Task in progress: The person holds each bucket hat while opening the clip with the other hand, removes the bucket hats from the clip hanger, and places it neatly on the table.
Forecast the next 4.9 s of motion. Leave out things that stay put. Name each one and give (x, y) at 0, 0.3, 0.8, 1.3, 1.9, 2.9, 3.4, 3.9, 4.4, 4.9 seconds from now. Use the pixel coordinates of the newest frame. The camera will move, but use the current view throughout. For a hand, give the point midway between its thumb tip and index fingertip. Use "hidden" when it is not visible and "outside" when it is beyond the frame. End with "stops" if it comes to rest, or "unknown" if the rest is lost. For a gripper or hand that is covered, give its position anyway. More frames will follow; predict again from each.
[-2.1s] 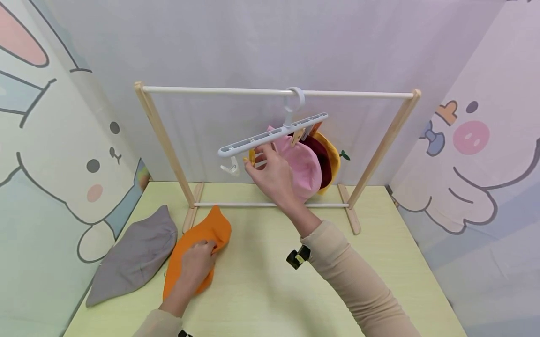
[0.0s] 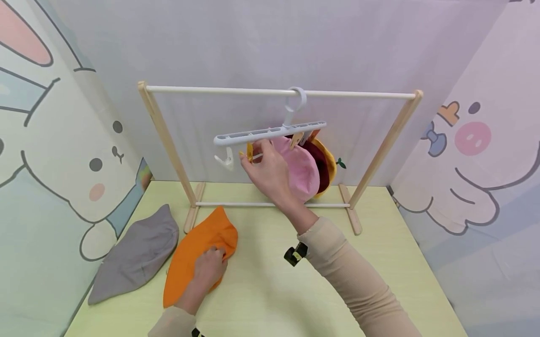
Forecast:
pink bucket hat: (300, 170) (300, 170) (300, 170) (300, 170) (300, 170) (300, 170) (300, 170) (300, 170) (287, 178) (287, 178)
left hand: (223, 264) (222, 264) (222, 264) (222, 264) (223, 264) (223, 264) (224, 263) (231, 259) (246, 249) (258, 236)
right hand: (246, 152) (244, 150) (242, 148) (246, 148) (256, 151) (282, 158) (294, 161) (304, 163) (307, 167) (307, 171)

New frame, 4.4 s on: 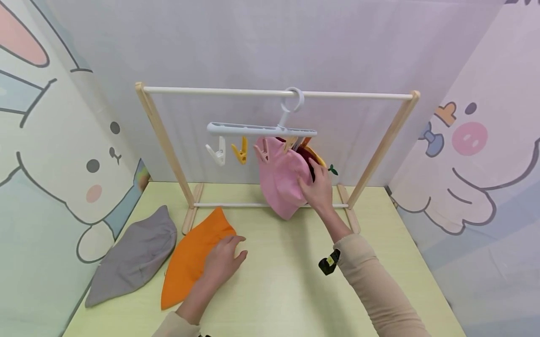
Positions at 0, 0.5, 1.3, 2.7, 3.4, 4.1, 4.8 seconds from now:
pink bucket hat: (284, 179) (284, 179) (283, 182) (294, 195) (295, 208) stops
left hand: (244, 250) (256, 236) (266, 224) (292, 189) (300, 165) (298, 154) (297, 150)
right hand: (305, 168) (305, 171) (307, 173) (308, 184) (304, 189) (304, 192) (301, 192)

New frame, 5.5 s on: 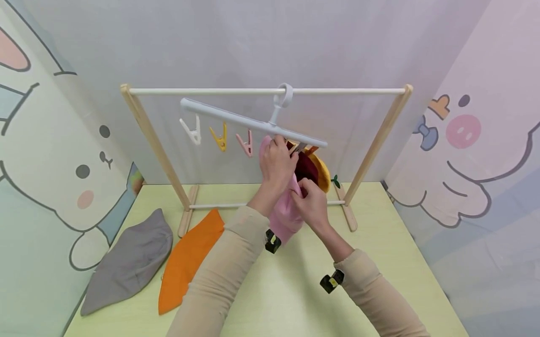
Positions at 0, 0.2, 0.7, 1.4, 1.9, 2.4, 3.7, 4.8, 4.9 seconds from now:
pink bucket hat: (286, 209) (286, 208) (284, 206) (286, 213) (288, 220) (287, 228) (282, 244) (279, 253) (279, 253)
right hand: (294, 191) (294, 192) (292, 192) (295, 190) (293, 191) (289, 196) (285, 211) (295, 223) (295, 224)

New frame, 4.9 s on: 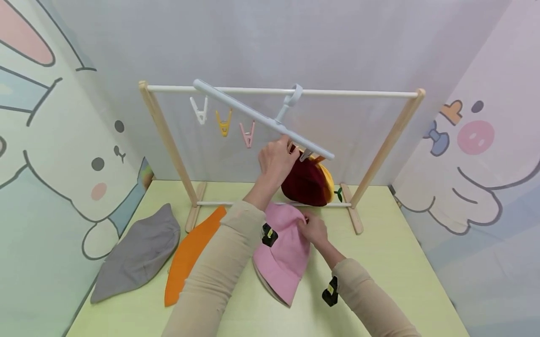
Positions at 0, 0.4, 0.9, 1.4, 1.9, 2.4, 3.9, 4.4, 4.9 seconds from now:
pink bucket hat: (284, 252) (280, 254) (278, 256) (277, 258) stops

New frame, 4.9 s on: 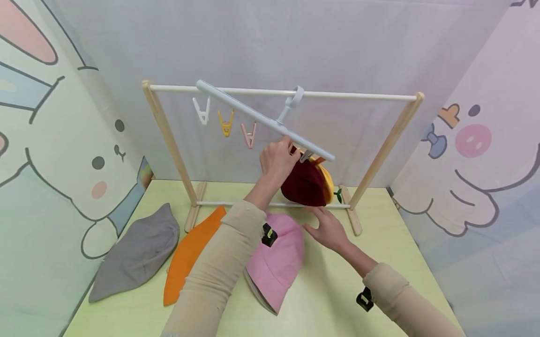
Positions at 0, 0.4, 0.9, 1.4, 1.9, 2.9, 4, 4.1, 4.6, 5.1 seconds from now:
dark red bucket hat: (305, 183) (305, 183) (305, 183) (305, 183) (306, 182) (305, 183) (312, 190) (314, 191) (318, 197) (323, 204)
right hand: (306, 219) (313, 211) (321, 200) (324, 195) (322, 192) (321, 190) (332, 188) (334, 189) (337, 192) (338, 196)

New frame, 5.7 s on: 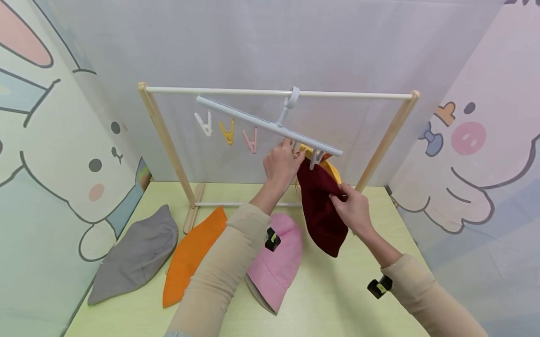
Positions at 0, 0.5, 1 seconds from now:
left hand: (297, 150) (301, 154) (314, 161)

